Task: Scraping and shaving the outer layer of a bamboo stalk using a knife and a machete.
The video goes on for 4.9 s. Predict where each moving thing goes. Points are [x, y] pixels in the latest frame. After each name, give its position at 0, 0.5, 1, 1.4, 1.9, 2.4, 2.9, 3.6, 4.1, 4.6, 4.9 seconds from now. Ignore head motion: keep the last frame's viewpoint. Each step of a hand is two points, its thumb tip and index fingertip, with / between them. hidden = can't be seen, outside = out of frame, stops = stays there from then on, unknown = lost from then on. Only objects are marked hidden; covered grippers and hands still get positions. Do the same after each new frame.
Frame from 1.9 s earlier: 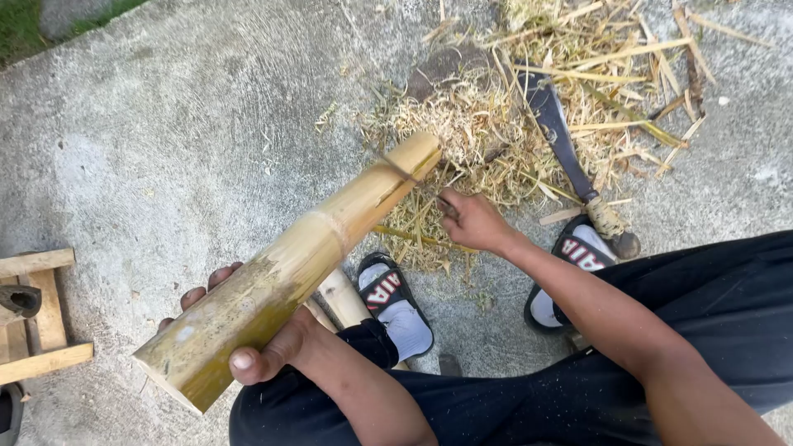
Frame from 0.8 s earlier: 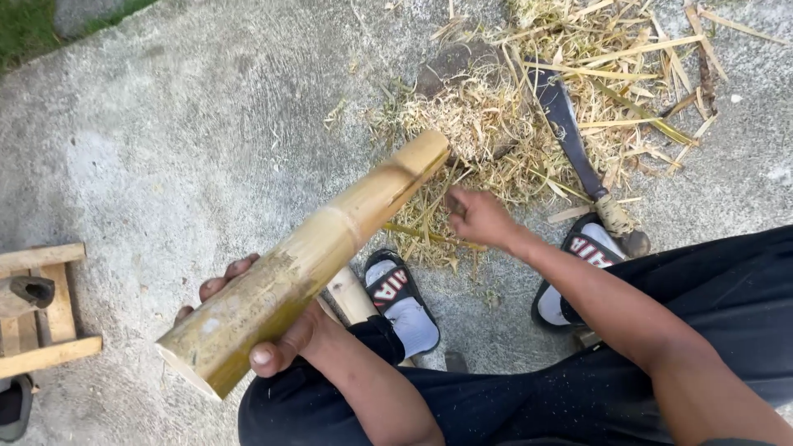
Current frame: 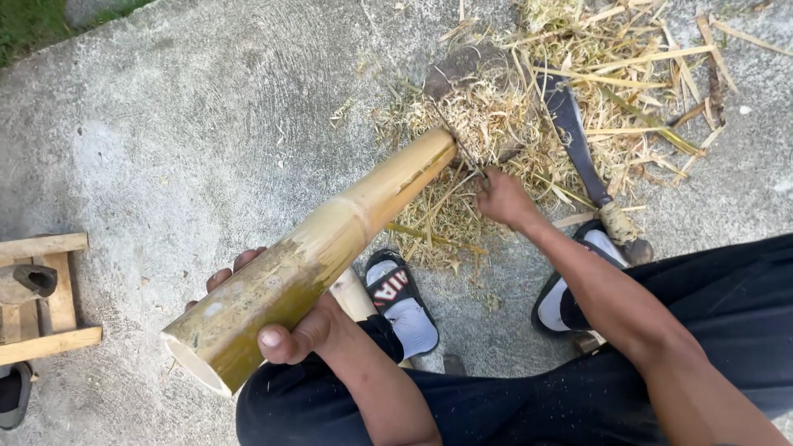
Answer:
small wooden-handled knife: [461, 149] [459, 153] [454, 156] [383, 198] [402, 192] [436, 177] [464, 147] [456, 160] [459, 156] [432, 172] [445, 164]
left hand: [260, 325]/[187, 312] [254, 320]/[188, 302] [250, 322]/[207, 280] [250, 316]/[208, 276] [246, 319]/[201, 284] [246, 315]/[208, 279] [249, 315]/[205, 278] [246, 317]/[212, 282] [252, 313]/[210, 276] [243, 311]/[202, 281] [247, 308]/[207, 283]
right hand: [484, 198]/[478, 188] [475, 203]/[470, 199] [477, 200]/[475, 198] [438, 241]/[431, 236] [442, 230]/[438, 223] [461, 218]/[456, 208] [486, 199]/[481, 191] [468, 206]/[470, 192] [481, 201]/[473, 195] [453, 212]/[444, 197] [465, 206]/[459, 195]

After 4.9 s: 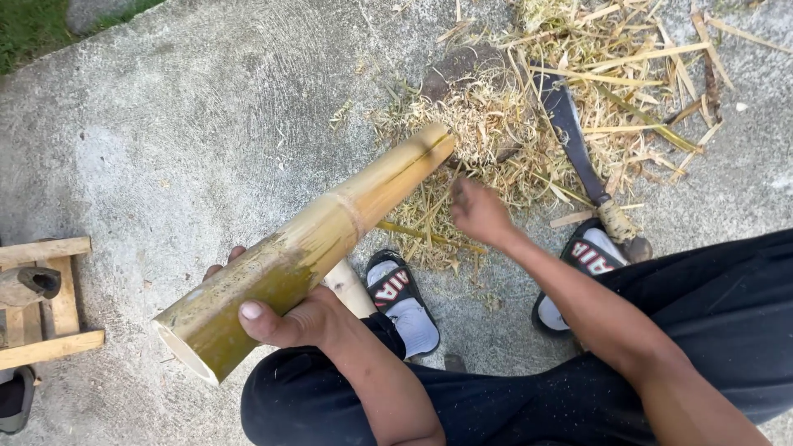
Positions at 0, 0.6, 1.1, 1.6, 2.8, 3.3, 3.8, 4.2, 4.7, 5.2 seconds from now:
thick hollow bamboo stalk: [305, 248] [303, 249] [305, 246] [302, 247] [295, 252] [290, 254] [293, 244] [281, 248] [276, 252] [299, 257]
small wooden-handled knife: [440, 165] [444, 160] [419, 163] [444, 153] [461, 150] [460, 155] [452, 159] [516, 134] [491, 235] [458, 201]
left hand: [244, 302]/[204, 279] [249, 301]/[196, 284] [239, 296]/[199, 278] [239, 301]/[196, 282] [224, 315]/[191, 285] [214, 317]/[193, 282] [207, 310]/[179, 284] [201, 302]/[177, 281] [210, 295]/[174, 286] [276, 298]/[171, 301]
right hand: [460, 207]/[454, 196] [460, 207]/[456, 198] [456, 214]/[448, 206] [469, 212]/[472, 204] [478, 188]/[473, 184] [485, 205]/[479, 198] [474, 201]/[476, 197] [513, 194]/[526, 179] [521, 241]/[527, 220] [575, 195]/[593, 178]

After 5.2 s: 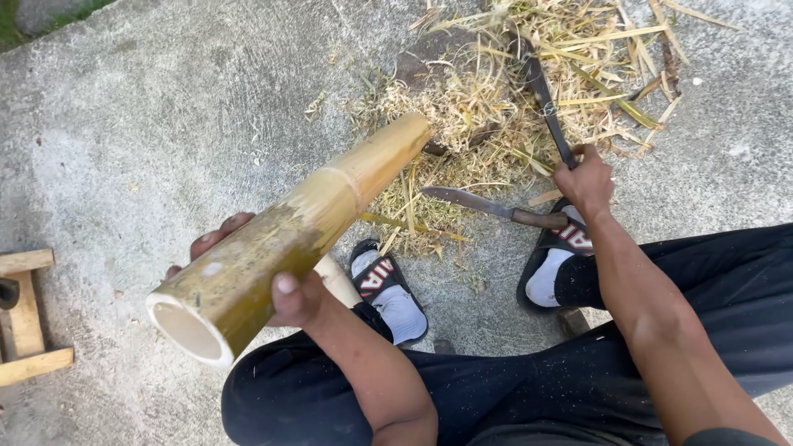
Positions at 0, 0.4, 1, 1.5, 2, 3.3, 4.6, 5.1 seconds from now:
large dark-bladed machete: [554, 124] [484, 107] [434, 129] [416, 125] [432, 129] [413, 135] [430, 130] [427, 131]
left hand: [274, 268]/[164, 279] [270, 261]/[171, 277] [268, 272]/[179, 288] [264, 271]/[195, 261] [269, 264]/[190, 266] [265, 268]/[190, 267] [259, 266]/[182, 284] [266, 260]/[189, 281]
right hand: [561, 171]/[577, 153] [485, 167]/[481, 167] [464, 175]/[473, 182] [455, 177]/[463, 179] [461, 179]/[467, 184] [448, 187]/[454, 192] [461, 182]/[459, 180] [459, 186]/[465, 191]

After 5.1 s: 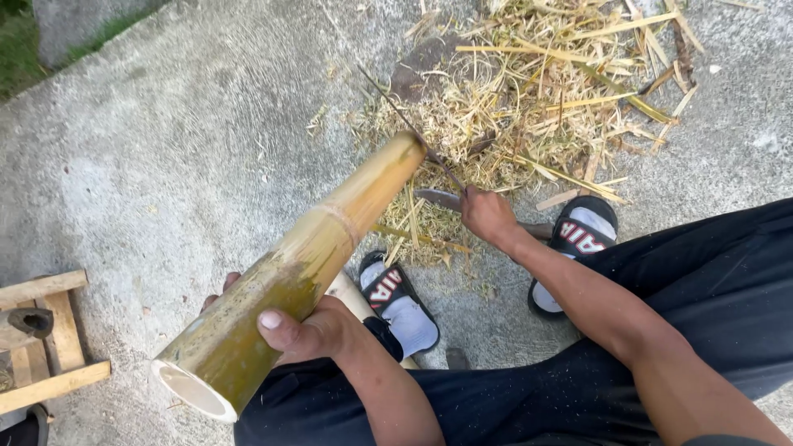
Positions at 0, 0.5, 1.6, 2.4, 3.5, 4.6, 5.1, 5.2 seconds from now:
thick hollow bamboo stalk: [295, 266] [294, 265] [294, 273] [298, 269] [289, 269] [272, 253] [243, 262] [249, 217]
large dark-bladed machete: [425, 146] [416, 154] [409, 160] [408, 159] [414, 157] [559, 115] [523, 214] [523, 214]
left hand: [260, 309]/[190, 328] [258, 314]/[195, 316] [257, 315]/[199, 329] [261, 316]/[196, 344] [260, 321]/[194, 342] [256, 271]/[195, 275] [237, 278]/[175, 289] [247, 239]/[196, 250]
right hand: [464, 195]/[471, 199] [454, 198]/[460, 204] [450, 206]/[455, 214] [452, 205]/[457, 209] [453, 208]/[458, 212] [568, 146]/[581, 143] [616, 148]/[662, 110] [707, 362]/[748, 311]

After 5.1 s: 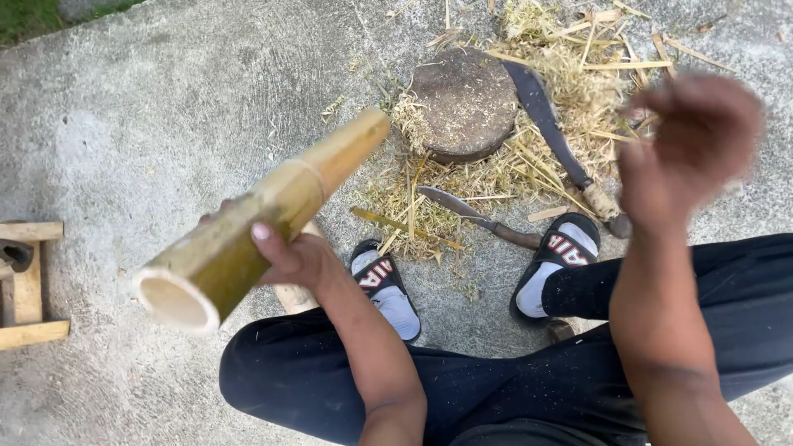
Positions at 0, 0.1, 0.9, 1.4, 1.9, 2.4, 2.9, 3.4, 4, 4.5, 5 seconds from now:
thick hollow bamboo stalk: [268, 212] [277, 176] [310, 144] [307, 79] [335, 78] [383, 96] [419, 107] [431, 93] [424, 102] [431, 156] [243, 136]
small wooden-handled knife: [478, 219] [478, 219] [478, 219] [459, 196] [490, 205] [473, 175] [468, 139] [516, 77] [531, 61] [490, 159] [530, 144]
left hand: [263, 221]/[195, 229] [274, 191]/[218, 201] [272, 148]/[203, 150] [296, 79]/[209, 9] [344, 59]/outside [409, 124]/[349, 33] [434, 156]/[424, 122] [432, 142]/[407, 153] [386, 181]/[370, 172] [387, 152]/[427, 150] [339, 144]/[314, 130]
right hand: [627, 145]/[669, 116] [696, 325]/[734, 282] [482, 195]/[487, 176] [499, 206]/[499, 203] [511, 125]/[506, 126] [467, 122]/[475, 121] [446, 100]/[450, 79] [449, 86]/[474, 41] [471, 80]/[492, 33] [485, 149]/[488, 110] [550, 155]/[554, 133]

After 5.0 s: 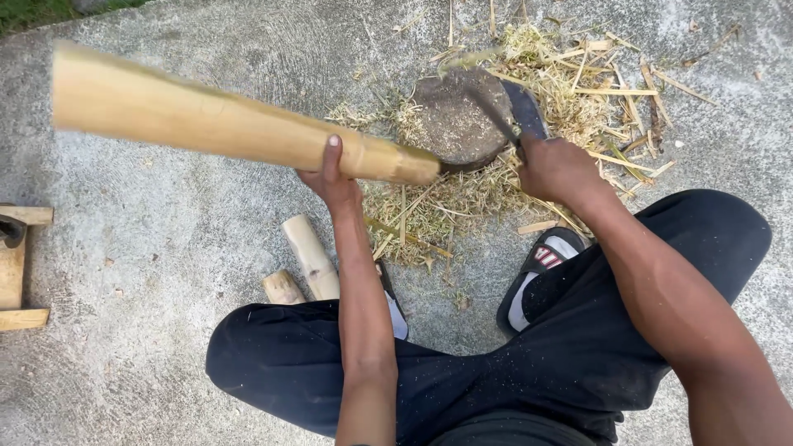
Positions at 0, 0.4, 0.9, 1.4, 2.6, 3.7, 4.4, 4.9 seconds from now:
thick hollow bamboo stalk: [245, 126] [283, 132] [291, 127] [304, 160] [309, 165] [434, 127] [428, 143] [347, 153]
small wooden-handled knife: [503, 125] [490, 155] [500, 154] [477, 121] [436, 146] [480, 90] [458, 81] [419, 136]
left hand: [335, 141]/[312, 129] [358, 131]/[316, 110] [326, 122]/[245, 130] [269, 162]/[137, 166] [213, 185]/[132, 179] [434, 160]/[408, 118] [453, 198]/[350, 158] [306, 196]/[202, 178]
right hand: [524, 165]/[528, 147] [526, 181]/[515, 167] [532, 186]/[511, 161] [510, 170]/[504, 158] [475, 194]/[466, 169] [452, 200]/[466, 140] [437, 185]/[454, 126] [461, 185]/[458, 177]

